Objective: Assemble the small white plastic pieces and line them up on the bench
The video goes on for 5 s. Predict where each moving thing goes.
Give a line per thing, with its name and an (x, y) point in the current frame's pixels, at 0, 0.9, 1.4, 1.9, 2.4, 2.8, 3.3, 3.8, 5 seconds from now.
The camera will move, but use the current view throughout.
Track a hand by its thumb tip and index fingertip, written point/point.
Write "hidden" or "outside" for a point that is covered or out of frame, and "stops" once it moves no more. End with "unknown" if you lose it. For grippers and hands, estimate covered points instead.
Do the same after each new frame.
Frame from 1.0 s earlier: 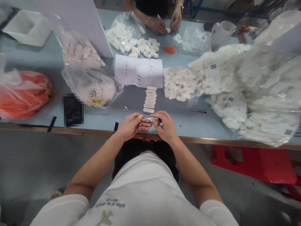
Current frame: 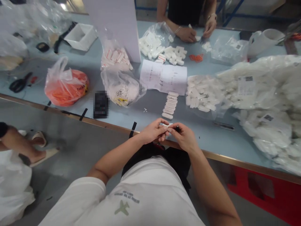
black tweezers: (176, 129) (176, 132) (175, 131) (175, 131) (175, 131) (183, 131) (184, 130) (185, 130) (186, 128)
left hand: (170, 127)/(168, 126) (170, 126)/(165, 130) (169, 127)/(165, 131) (169, 127)/(166, 131) (170, 127)/(166, 131) (120, 121)/(120, 119) (93, 125)/(91, 118) (94, 123)/(93, 118) (90, 110)/(92, 105)
right hand: (169, 128)/(169, 129) (171, 130)/(168, 129) (172, 132)/(168, 129) (173, 131)/(168, 129) (172, 131)/(169, 129) (178, 129)/(176, 128) (178, 129)/(176, 128) (180, 129)/(177, 128) (180, 126)/(179, 126)

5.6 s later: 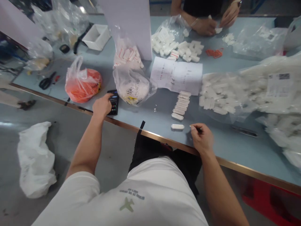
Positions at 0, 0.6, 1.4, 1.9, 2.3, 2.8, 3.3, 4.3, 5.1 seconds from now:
left hand: (108, 100)/(111, 95) (101, 119)/(104, 113) (102, 117)/(106, 113) (109, 101)/(111, 95) (105, 102)/(108, 97) (128, 116)/(132, 112) (106, 107)/(110, 103) (143, 121)/(147, 117) (157, 122)/(160, 119)

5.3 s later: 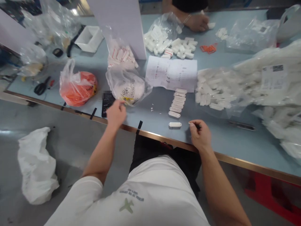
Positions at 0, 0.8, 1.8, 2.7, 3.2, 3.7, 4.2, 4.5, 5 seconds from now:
black tweezers: (198, 126) (198, 126) (198, 126) (198, 126) (195, 127) (187, 131) (187, 131) (187, 130) (187, 124)
left hand: (122, 106)/(125, 102) (101, 100)/(103, 95) (104, 106)/(106, 102) (134, 121)/(140, 118) (167, 126)/(165, 117) (175, 130)/(176, 128) (175, 129)/(176, 128) (175, 128)/(175, 126) (168, 126)/(166, 119)
right hand: (191, 124)/(189, 123) (191, 124)/(189, 124) (191, 124)/(189, 124) (191, 124)/(189, 124) (188, 125)/(187, 125) (179, 128)/(179, 130) (179, 128)/(178, 130) (180, 128)/(180, 128) (185, 126)/(181, 123)

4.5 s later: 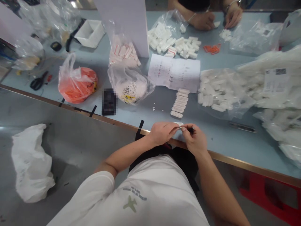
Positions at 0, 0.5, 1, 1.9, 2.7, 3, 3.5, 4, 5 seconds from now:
black tweezers: (190, 130) (189, 125) (187, 124) (181, 127) (181, 127) (180, 127) (180, 126) (179, 127) (177, 131)
left hand: (177, 128)/(177, 126) (170, 126)/(167, 118) (174, 126)/(172, 121) (174, 126)/(172, 121) stops
right hand: (183, 128)/(182, 129) (188, 126)/(183, 124) (189, 126)/(183, 123) (183, 125)/(178, 124) (186, 127)/(179, 123) (183, 126)/(179, 125) (181, 126)/(178, 124) (181, 125)/(179, 125) (180, 132)/(176, 124)

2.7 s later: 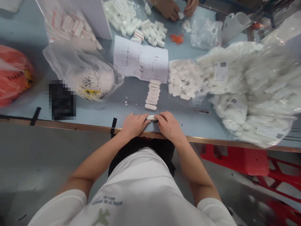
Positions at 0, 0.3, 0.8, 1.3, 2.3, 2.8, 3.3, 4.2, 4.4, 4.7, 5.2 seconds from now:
black tweezers: (155, 121) (155, 121) (154, 120) (154, 120) (153, 125) (153, 127) (153, 127) (169, 116) (165, 114) (163, 115) (162, 115)
right hand: (160, 120)/(154, 117) (157, 120)/(154, 119) (156, 119)/(153, 118) (156, 119)/(153, 119) (155, 125)/(151, 119) (155, 125)/(152, 119) (155, 126)/(152, 121) (167, 113)/(161, 113) (161, 112)/(160, 113) (158, 113)/(158, 115) (157, 113)/(157, 115)

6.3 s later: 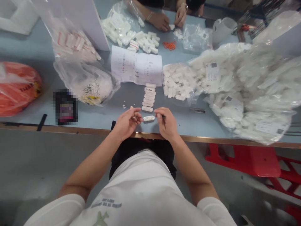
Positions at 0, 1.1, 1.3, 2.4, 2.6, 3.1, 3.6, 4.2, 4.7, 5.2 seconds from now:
black tweezers: (163, 117) (152, 125) (152, 124) (158, 116) (160, 117) (155, 121) stops
left hand: (133, 106)/(140, 110) (148, 119)/(147, 122) (148, 118)/(145, 122) (130, 119)/(130, 121) (130, 120)/(131, 120) (146, 117)/(147, 116) (146, 117)/(147, 116) (146, 117)/(146, 116) (144, 117)/(146, 114) (142, 120)/(147, 118)
right hand: (159, 115)/(154, 114) (148, 122)/(146, 122) (148, 122)/(146, 122) (158, 117)/(152, 113) (158, 116)/(153, 113) (154, 119)/(149, 115) stops

